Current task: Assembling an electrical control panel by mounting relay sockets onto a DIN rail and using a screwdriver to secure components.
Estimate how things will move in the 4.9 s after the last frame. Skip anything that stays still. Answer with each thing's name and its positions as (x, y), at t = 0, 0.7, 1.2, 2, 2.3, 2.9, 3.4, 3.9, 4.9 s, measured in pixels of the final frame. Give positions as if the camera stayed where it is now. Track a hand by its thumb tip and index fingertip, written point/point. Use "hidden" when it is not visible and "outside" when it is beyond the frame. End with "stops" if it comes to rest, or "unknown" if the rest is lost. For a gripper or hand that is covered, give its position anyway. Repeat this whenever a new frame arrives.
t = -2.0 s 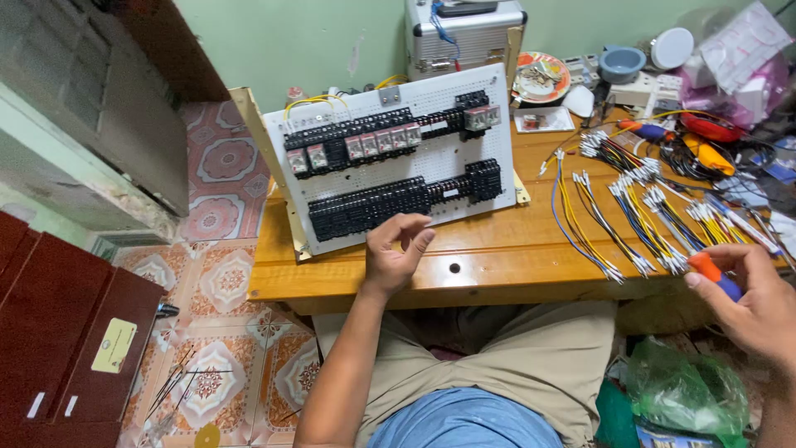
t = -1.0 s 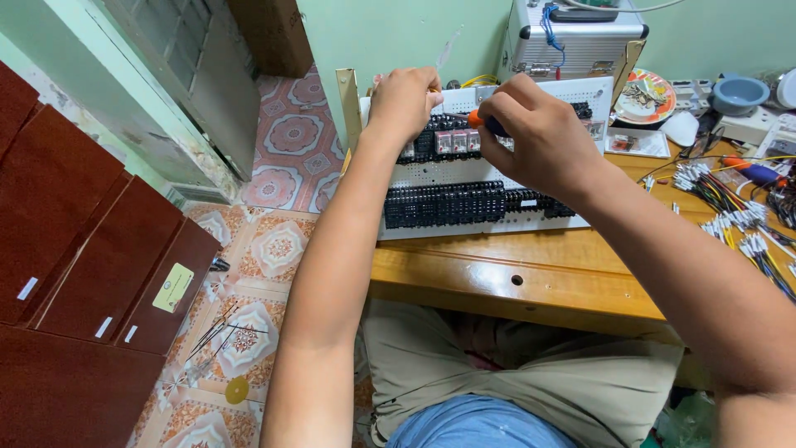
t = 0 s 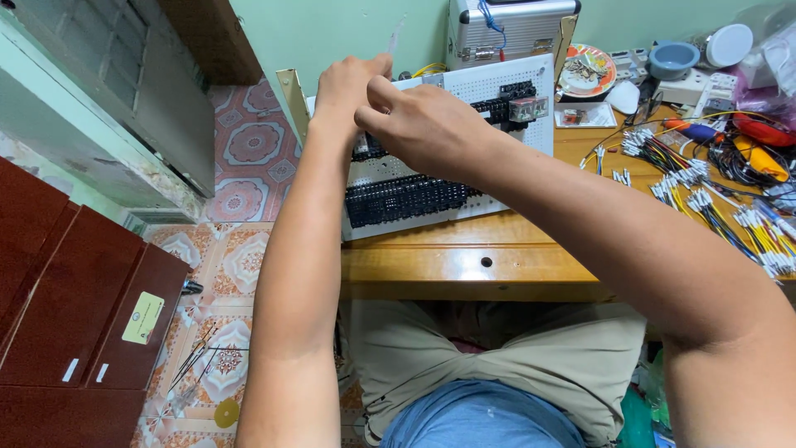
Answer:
orange and blue screwdriver: hidden hidden hidden hidden hidden (356, 109) (327, 116) hidden hidden
yellow wire with white ends: hidden (376, 71) (320, 43) (313, 46) (312, 46) (308, 49) (307, 50) (311, 45) (313, 34)
left hand: (378, 90)/(381, 81) (368, 77)/(360, 65) (326, 78)/(307, 65) (320, 86)/(306, 73) (319, 84)/(306, 71) (320, 83)/(303, 63) (317, 80)/(303, 62) (317, 82)/(306, 70) (318, 65)/(299, 56)
right hand: (381, 125)/(383, 120) (380, 124)/(397, 101) (391, 113)/(388, 100) (391, 123)/(385, 86) (388, 122)/(386, 88) (359, 103)/(374, 97) (328, 113)/(340, 101) (333, 131)/(301, 107) (326, 124)/(315, 131)

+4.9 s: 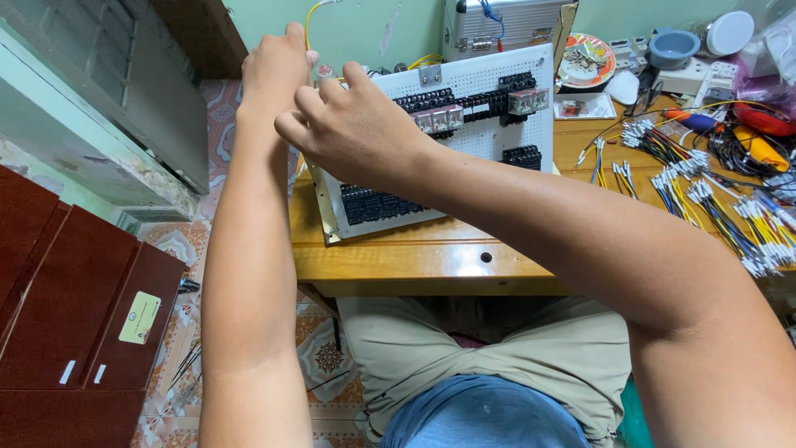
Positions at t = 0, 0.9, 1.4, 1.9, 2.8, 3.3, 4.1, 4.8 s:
orange and blue screwdriver: hidden hidden hidden hidden (339, 109) (585, 172) (588, 220) (602, 220)
yellow wire with white ends: (307, 22) (307, 20) (306, 21) (307, 22) (304, 19) (402, 107) (537, 228) (544, 225)
left hand: (313, 56)/(293, 47) (310, 54)/(293, 46) (311, 53)/(293, 46) (312, 54)/(292, 45) (308, 52)/(291, 48) (468, 126)/(463, 131) (528, 240)/(527, 233) (531, 239)/(532, 236)
right hand: (323, 117)/(312, 124) (326, 116)/(309, 114) (324, 117)/(304, 117) (322, 126)/(297, 119) (344, 117)/(369, 102) (558, 185)/(558, 167) (553, 212)/(551, 216) (558, 208)/(566, 206)

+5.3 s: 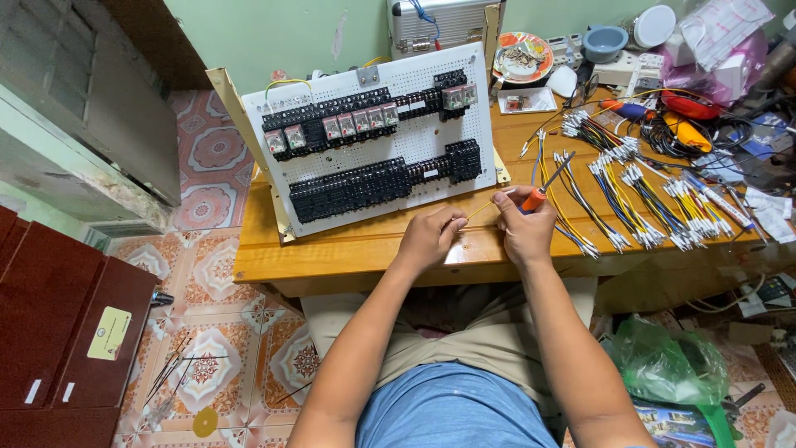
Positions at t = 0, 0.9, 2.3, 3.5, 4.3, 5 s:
orange and blue screwdriver: (534, 200) (539, 200) (546, 257) (731, 247) (743, 249) (740, 246)
yellow wire with white ends: (481, 209) (479, 204) (485, 239) hidden hidden hidden
left hand: (463, 221)/(467, 221) (457, 213)/(452, 214) (453, 210)/(450, 215) (464, 220)/(460, 217) stops
right hand: (495, 191)/(504, 189) (505, 187)/(512, 187) (519, 260)/(521, 260) (696, 238)/(698, 245) (705, 245)/(710, 253) (699, 240)/(709, 240)

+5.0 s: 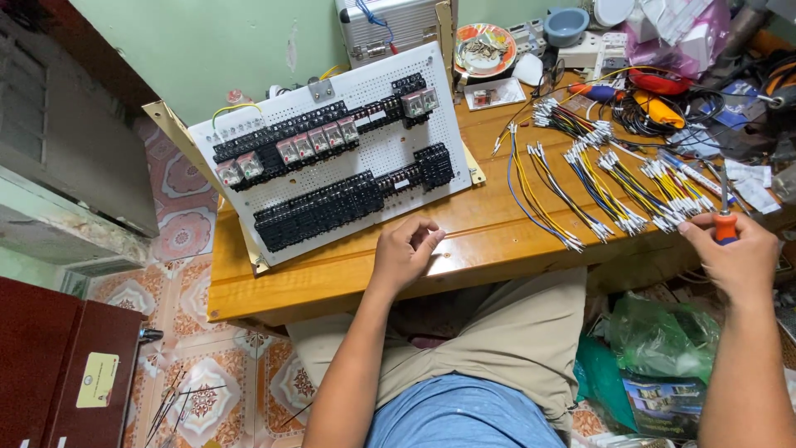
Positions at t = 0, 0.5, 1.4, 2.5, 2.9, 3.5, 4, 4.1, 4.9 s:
orange and blue screwdriver: (725, 225) (724, 227) (647, 178) (628, 140) (465, 140) (208, 142) hidden hidden hidden
left hand: (440, 234)/(436, 234) (440, 234)/(435, 234) (444, 234)/(440, 233) (434, 230)/(431, 226) (232, 139)/(231, 135) (215, 124)/(213, 113) stops
right hand: (684, 223)/(694, 222) (685, 223)/(694, 223) (629, 194)/(643, 177) (628, 159)/(652, 127) (480, 145)/(492, 126) (222, 142)/(214, 131) (207, 150)/(197, 148) (199, 149)/(189, 150) (170, 187)/(150, 188)

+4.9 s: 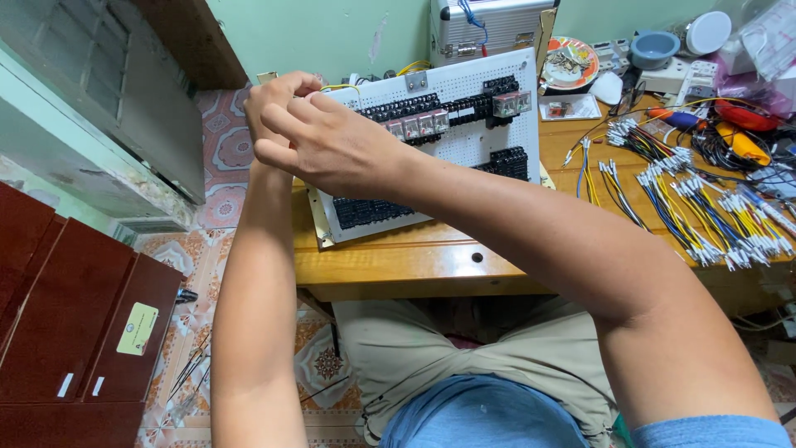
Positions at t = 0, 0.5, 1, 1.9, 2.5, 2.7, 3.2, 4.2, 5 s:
left hand: (313, 101)/(321, 89) (312, 95)/(320, 97) (316, 88)/(323, 96) (321, 85)/(323, 87) (319, 81)/(318, 84) (321, 81)/(319, 88) (317, 80)/(319, 87) (315, 78)/(318, 85) (325, 86)/(317, 86)
right hand: (292, 149)/(277, 147) (305, 144)/(286, 141) (302, 140)/(278, 133) (298, 142)/(293, 141) (313, 122)/(302, 124) (312, 122)/(297, 125) (315, 126)/(293, 124) (320, 130)/(289, 120) (334, 106)/(335, 82)

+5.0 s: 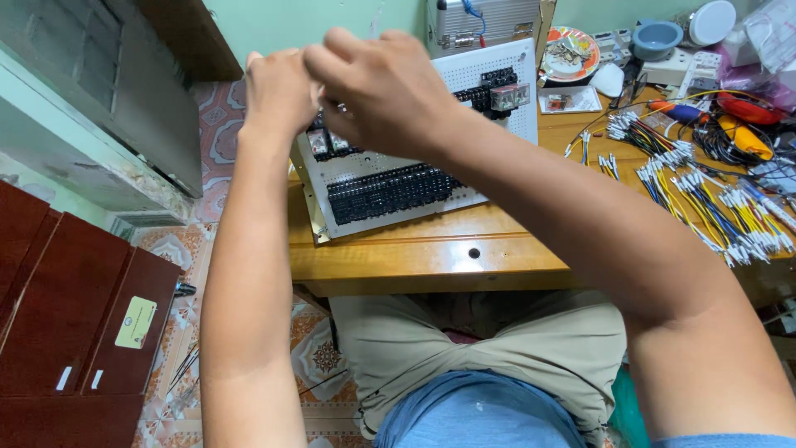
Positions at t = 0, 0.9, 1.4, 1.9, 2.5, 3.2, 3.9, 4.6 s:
yellow wire with white ends: hidden hidden hidden hidden (340, 47) (422, 258) (431, 255) (432, 254)
left hand: (319, 78)/(311, 77) (354, 77)/(343, 76) (341, 79)/(340, 78) (335, 72)/(335, 75) (335, 45)/(326, 52) (423, 263)/(419, 270) (430, 258)/(425, 265) (430, 260)/(429, 260)
right hand: (325, 98)/(326, 74) (373, 95)/(383, 88) (345, 108)/(351, 97) (376, 106)/(348, 107) (360, 103)/(355, 109) (356, 111)/(347, 102) (346, 116)/(339, 80) (366, 113)/(346, 91)

